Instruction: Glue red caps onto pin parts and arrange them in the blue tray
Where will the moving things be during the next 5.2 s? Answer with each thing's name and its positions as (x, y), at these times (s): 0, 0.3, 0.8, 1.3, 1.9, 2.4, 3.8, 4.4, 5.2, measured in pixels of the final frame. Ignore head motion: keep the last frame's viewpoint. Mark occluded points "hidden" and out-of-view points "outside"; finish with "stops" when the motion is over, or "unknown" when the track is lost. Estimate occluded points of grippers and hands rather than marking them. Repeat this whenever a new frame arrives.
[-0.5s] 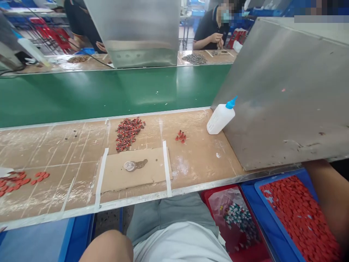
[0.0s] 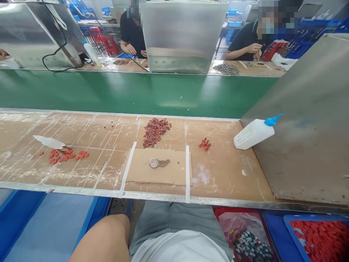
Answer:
handful of red caps: hidden hidden (166, 178) (160, 176) (159, 177) hidden hidden hidden hidden
red round cap: hidden hidden hidden (161, 171) (172, 164) (165, 165) (135, 168) (138, 171) (137, 171)
small red and metal pin part: hidden hidden hidden hidden hidden hidden (176, 143) (156, 153) (153, 158)

